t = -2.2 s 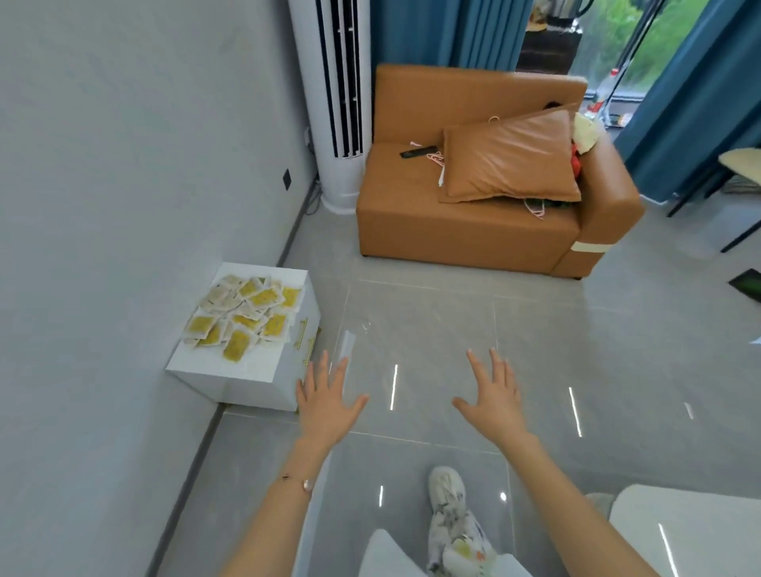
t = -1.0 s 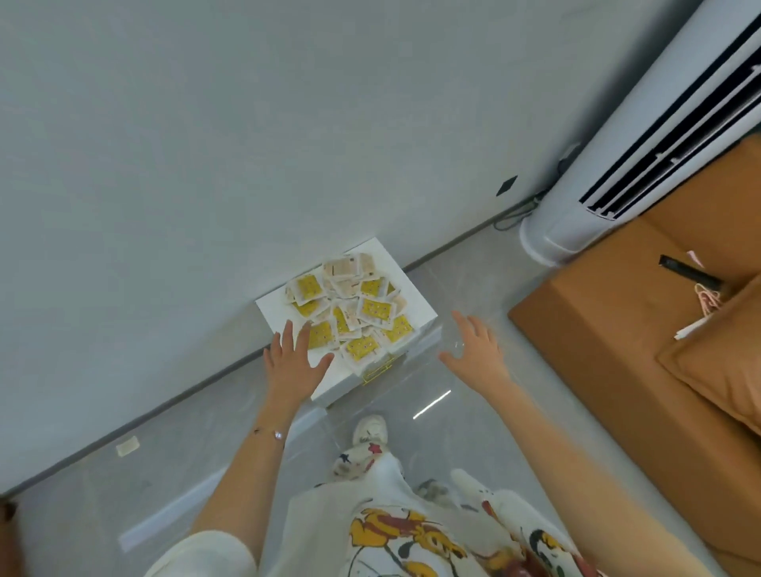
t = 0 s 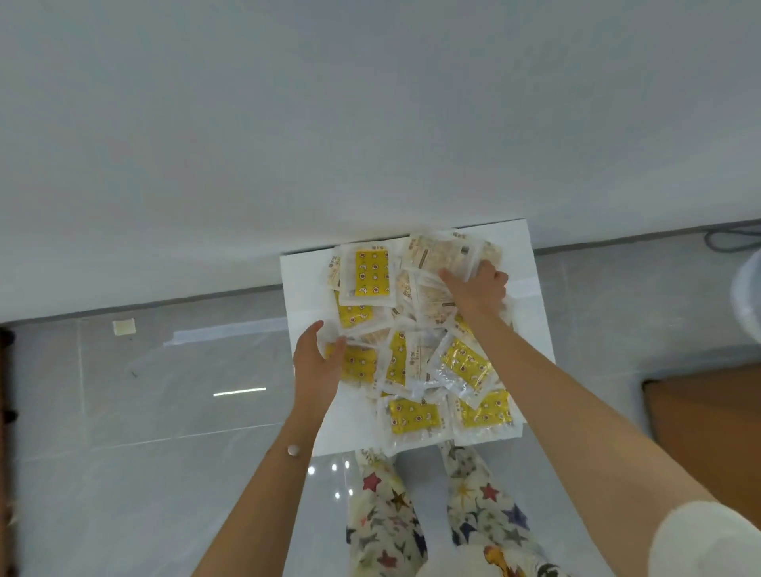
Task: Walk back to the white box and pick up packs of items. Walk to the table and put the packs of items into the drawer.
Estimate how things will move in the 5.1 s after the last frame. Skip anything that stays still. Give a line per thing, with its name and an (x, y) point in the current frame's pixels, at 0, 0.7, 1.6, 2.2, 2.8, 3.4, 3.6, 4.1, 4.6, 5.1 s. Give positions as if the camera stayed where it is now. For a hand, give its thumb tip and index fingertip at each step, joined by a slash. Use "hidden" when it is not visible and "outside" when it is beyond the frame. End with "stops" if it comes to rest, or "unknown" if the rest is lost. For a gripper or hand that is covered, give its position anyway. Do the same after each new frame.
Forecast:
bunch of yellow-and-white packets: (370, 272) (370, 274) (336, 371) outside hidden outside outside outside outside outside
bunch of beige printed packets: (440, 259) (454, 271) (487, 343) outside hidden hidden hidden outside outside outside
left hand: (345, 334)/(324, 321) (366, 278)/(334, 280) (318, 387)/(263, 363) outside unknown
right hand: (441, 272)/(483, 265) (467, 288)/(476, 276) (514, 350)/(526, 309) outside/(367, 513) unknown

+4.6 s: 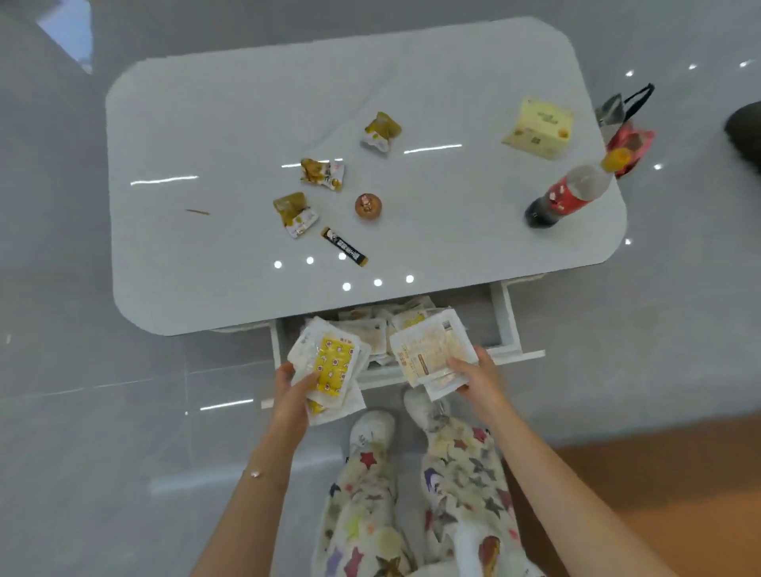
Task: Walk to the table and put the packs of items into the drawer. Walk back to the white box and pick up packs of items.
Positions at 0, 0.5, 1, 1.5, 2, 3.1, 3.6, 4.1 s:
bunch of yellow-and-white packets: (329, 366) (339, 341) (330, 344) (330, 344) (330, 344) hidden hidden hidden
bunch of beige printed packets: (433, 351) (395, 326) (391, 327) (391, 327) hidden hidden hidden hidden
left hand: (319, 379)/(302, 364) (334, 346)/(319, 339) (312, 352)/(295, 338) (129, 467)/(4, 422) outside unknown
right hand: (446, 364)/(452, 348) (407, 330)/(410, 319) (406, 321)/(414, 301) (257, 359)/(213, 258) outside unknown

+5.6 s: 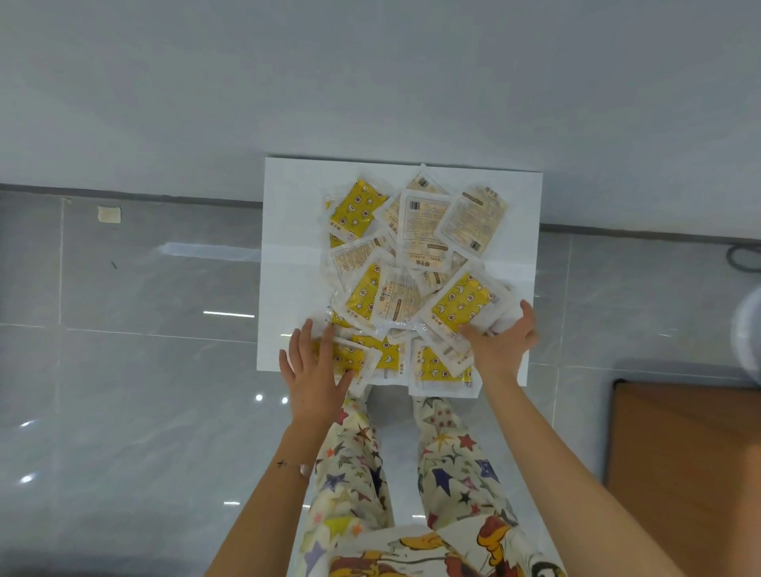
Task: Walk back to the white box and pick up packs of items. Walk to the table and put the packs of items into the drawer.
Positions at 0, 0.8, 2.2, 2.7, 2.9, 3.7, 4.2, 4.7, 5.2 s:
few yellow-and-white packets: (350, 359) (358, 337) outside outside outside outside outside outside outside
bunch of yellow-and-white packets: (463, 305) (457, 307) outside outside outside outside outside outside outside
left hand: (352, 375)/(332, 332) (360, 338)/(345, 322) outside unknown
right hand: (462, 326)/(520, 303) (467, 320)/(468, 303) outside unknown

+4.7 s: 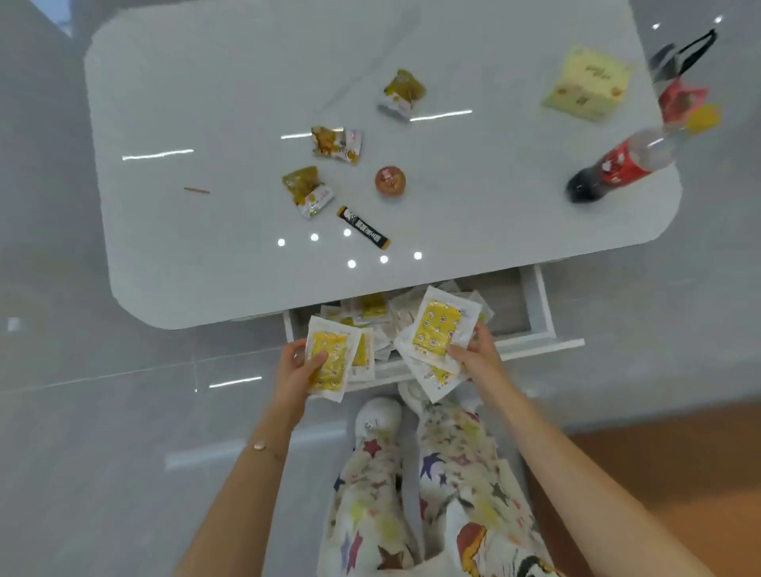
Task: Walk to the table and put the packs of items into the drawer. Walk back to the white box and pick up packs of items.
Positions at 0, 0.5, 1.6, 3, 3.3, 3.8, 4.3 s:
few yellow-and-white packets: (337, 357) (349, 331) (337, 337) stops
bunch of yellow-and-white packets: (438, 335) (400, 310) (395, 314) stops
left hand: (325, 354)/(312, 344) (344, 328)/(331, 323) outside unknown
right hand: (447, 351)/(460, 322) (407, 320)/(417, 301) outside unknown

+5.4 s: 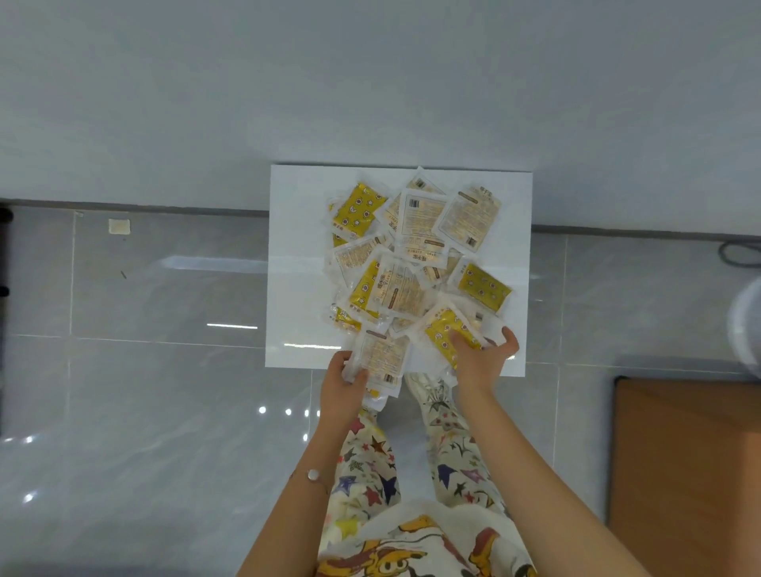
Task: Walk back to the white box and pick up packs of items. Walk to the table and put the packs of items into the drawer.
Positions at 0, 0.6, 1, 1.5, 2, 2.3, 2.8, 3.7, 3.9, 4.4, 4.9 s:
few beige and yellow packets: (378, 359) (272, 376) outside hidden outside outside outside outside outside outside outside
bunch of yellow-and-white packets: (451, 334) (419, 339) (14, 508) outside outside outside outside outside outside outside outside
left hand: (363, 372)/(360, 357) (262, 408)/(234, 390) outside unknown
right hand: (449, 334)/(495, 327) (420, 328)/(437, 300) outside unknown

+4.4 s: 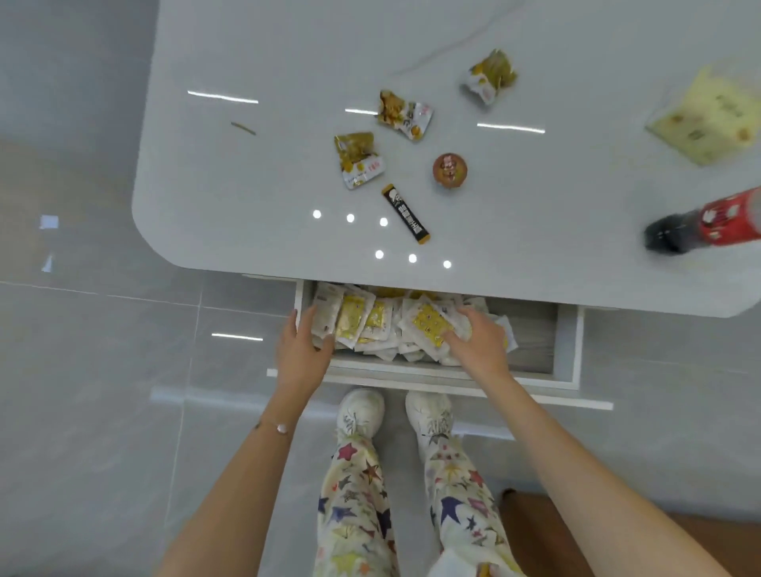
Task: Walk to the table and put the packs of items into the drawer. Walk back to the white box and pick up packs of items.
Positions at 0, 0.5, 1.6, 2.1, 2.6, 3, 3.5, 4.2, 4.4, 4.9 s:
bunch of yellow-and-white packets: (432, 325) (440, 455) hidden hidden hidden hidden hidden hidden hidden hidden
left hand: (332, 336)/(315, 310) (158, 414)/(48, 322) unknown
right hand: (440, 331)/(455, 312) (351, 320)/(358, 173) unknown

